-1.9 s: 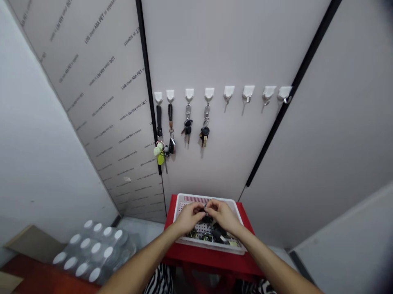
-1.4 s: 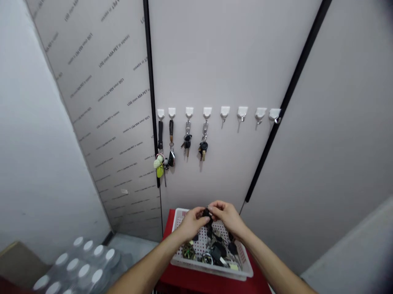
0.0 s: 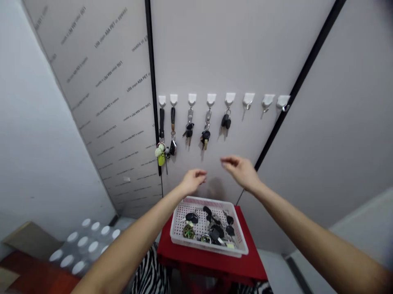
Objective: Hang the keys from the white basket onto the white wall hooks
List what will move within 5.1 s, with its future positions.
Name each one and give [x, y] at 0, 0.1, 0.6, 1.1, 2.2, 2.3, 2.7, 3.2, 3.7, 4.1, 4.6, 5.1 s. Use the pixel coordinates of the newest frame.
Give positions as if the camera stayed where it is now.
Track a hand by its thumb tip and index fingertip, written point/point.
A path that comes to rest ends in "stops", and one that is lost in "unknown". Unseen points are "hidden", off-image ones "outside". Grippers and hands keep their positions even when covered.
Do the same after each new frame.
black keys on a ring: [216, 234] [216, 234] [215, 233] [208, 220] [205, 214] [209, 211] [236, 146] [244, 116] [242, 122] stops
large bunch of black keys: [208, 213] [208, 213] [208, 213] [208, 213] [208, 213] [208, 213] [208, 213] [208, 213] [208, 213] [207, 215] [203, 217] [211, 205]
left hand: [205, 177]/[208, 174] [199, 196]/[202, 192] [200, 229]/[205, 224] [203, 227]/[206, 225] [201, 214]/[200, 214] [203, 210]/[202, 206] [232, 153]/[234, 150] [238, 125]/[239, 121] [222, 158]/[224, 154] [195, 214]/[198, 211] [195, 220]/[199, 215] [210, 209]/[214, 202]
right hand: [223, 164]/[220, 161] [217, 199]/[213, 197] [215, 237]/[213, 232] [212, 214]/[215, 216] [211, 210]/[208, 214] [214, 205]/[212, 209] [241, 136]/[240, 138] [252, 107]/[250, 106] [250, 131]/[247, 126] [212, 219]/[208, 214] [211, 219]/[208, 219] [216, 200]/[215, 204]

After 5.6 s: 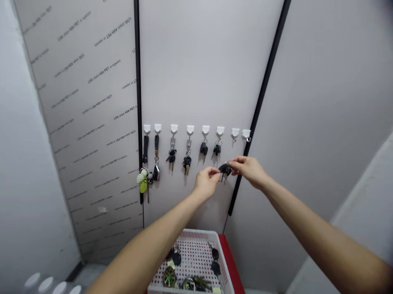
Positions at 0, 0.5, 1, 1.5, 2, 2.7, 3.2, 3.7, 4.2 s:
large bunch of black keys: [225, 170] [233, 145] [231, 150] stops
round-headed black keys with metal clip: [175, 256] [175, 256] [175, 256] [174, 255] [177, 258] [222, 197] [249, 152] [243, 151] [243, 151]
left hand: [218, 175]/[219, 174] [230, 154]/[230, 149] [213, 192]/[215, 186] [170, 253]/[175, 247] [171, 253]/[178, 244] [220, 207]/[224, 202] [243, 178]/[238, 169] [214, 199]/[215, 191] [191, 172]/[175, 148]
right hand: [227, 164]/[228, 165] [238, 140]/[236, 142] [237, 162]/[233, 161] [184, 252]/[179, 252] [185, 242]/[182, 246] [225, 184]/[223, 186] [251, 143]/[251, 143] [248, 155]/[247, 156] [213, 172]/[226, 147]

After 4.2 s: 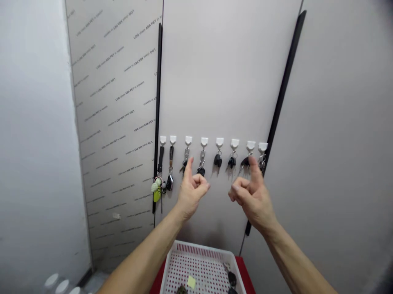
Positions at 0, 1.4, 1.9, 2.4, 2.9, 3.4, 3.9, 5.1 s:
black keys on a ring: [232, 163] [238, 160] [243, 147] [239, 148] [239, 134] [239, 133] [243, 139] [236, 138]
large bunch of black keys: [246, 163] [246, 163] [254, 160] [251, 160] [250, 149] [249, 150] [247, 154] [257, 153]
round-headed black keys with metal clip: [262, 163] [258, 167] [262, 160] [267, 153] [271, 146] [273, 145] [259, 166] [271, 161]
left hand: [209, 184]/[192, 160] [252, 166]/[248, 164] [257, 154]/[261, 155] [252, 158]/[254, 157] [252, 144]/[254, 144] [249, 145]/[251, 144] [246, 151]/[247, 147] [242, 141]/[240, 147]
right hand: [231, 186]/[244, 161] [259, 164]/[256, 165] unknown

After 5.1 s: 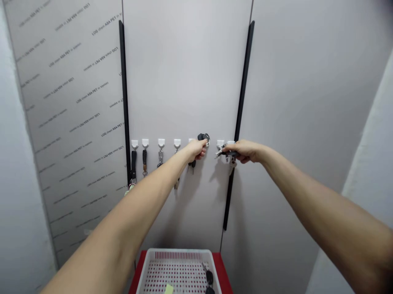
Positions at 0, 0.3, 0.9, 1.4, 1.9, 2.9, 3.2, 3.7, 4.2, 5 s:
black and brass keys with silver clasp: [177, 153] [177, 153] [177, 153] [177, 153] [177, 153] [177, 153] [177, 153] [170, 165] [166, 145] [149, 282]
small bunch of black keys: [193, 163] [193, 163] [193, 163] [193, 163] [193, 163] [193, 163] [193, 163] [188, 159] [185, 136] [177, 271]
black keys on a ring: [203, 138] [208, 134] [204, 144] [208, 140] [208, 131] [176, 286] hidden hidden hidden hidden
large bunch of black keys: [223, 152] [221, 147] [220, 145] [218, 153] [217, 149] [180, 290] hidden hidden hidden hidden
round-headed black keys with metal clip: [233, 158] [227, 149] [224, 153] [222, 161] [223, 165] [186, 290] hidden hidden hidden hidden
left hand: [207, 141]/[205, 147] [213, 138]/[208, 142] [207, 149]/[206, 154] [214, 140]/[217, 146] [214, 134]/[216, 140] outside [173, 222]/[173, 216] [181, 169]/[180, 170] [176, 142]/[177, 143] [156, 273]/[160, 269]
right hand: [222, 151]/[230, 153] [218, 145]/[228, 144] [213, 143]/[221, 145] [213, 145]/[219, 152] [221, 153]/[218, 150] [188, 278]/[182, 285] [188, 202]/[187, 199] [187, 162]/[187, 167] [185, 138]/[185, 140] [182, 269]/[182, 278]

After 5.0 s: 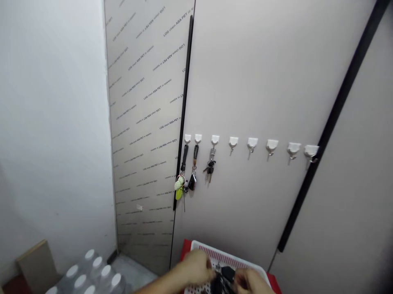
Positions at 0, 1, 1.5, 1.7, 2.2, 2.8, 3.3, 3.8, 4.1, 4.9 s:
keychain with black strap and green charms: [180, 184] [184, 177] [183, 145] [182, 147] [189, 145] [202, 202] [202, 251] [213, 266] outside outside
black car fob with brown strap: [193, 173] [194, 166] [188, 133] [187, 135] [191, 133] [212, 214] [225, 284] hidden hidden hidden
black keys with silver clasp: [211, 165] [214, 147] [209, 161] [208, 168] [196, 165] [236, 237] [256, 288] hidden hidden hidden
left hand: [210, 268]/[212, 266] [193, 149]/[192, 147] [182, 115]/[183, 117] [179, 117]/[181, 120] [179, 114]/[183, 118] [211, 183]/[211, 189] [234, 268]/[230, 264] outside/[254, 278] outside/[256, 286] [227, 188]/[235, 219]
right hand: [237, 277]/[238, 286] [216, 144]/[213, 147] [209, 156]/[210, 159] [208, 163]/[208, 168] [199, 159]/[199, 163] [236, 230]/[236, 236] [251, 270]/[253, 280] [251, 277]/[245, 282] [251, 263]/[249, 274] [267, 200]/[262, 227]

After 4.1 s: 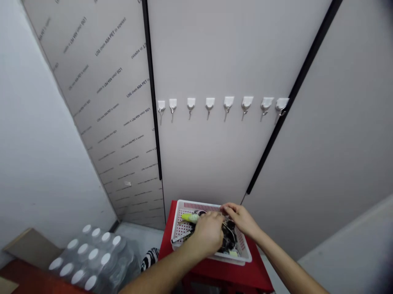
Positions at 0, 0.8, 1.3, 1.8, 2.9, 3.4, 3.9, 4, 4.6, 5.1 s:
keychain with black strap and green charms: [191, 219] [191, 219] [191, 219] [198, 226] [219, 230] [225, 220] [240, 239] [238, 233] [166, 174] [157, 141]
left hand: [220, 228]/[226, 220] [201, 149]/[207, 175] [204, 203]/[201, 208] [195, 213]/[195, 217] [225, 220]/[223, 216] [228, 201]/[227, 204] [226, 187]/[221, 177] [224, 187]/[221, 177] [170, 129]/[175, 130] [154, 108]/[154, 108]
right hand: [223, 206]/[221, 213] [236, 153]/[230, 176] [208, 204]/[214, 216] [218, 223]/[215, 214] [231, 221]/[226, 210] [244, 191]/[240, 183] [230, 177]/[228, 162] [223, 174]/[222, 162] [174, 130]/[177, 134] [163, 109]/[163, 111]

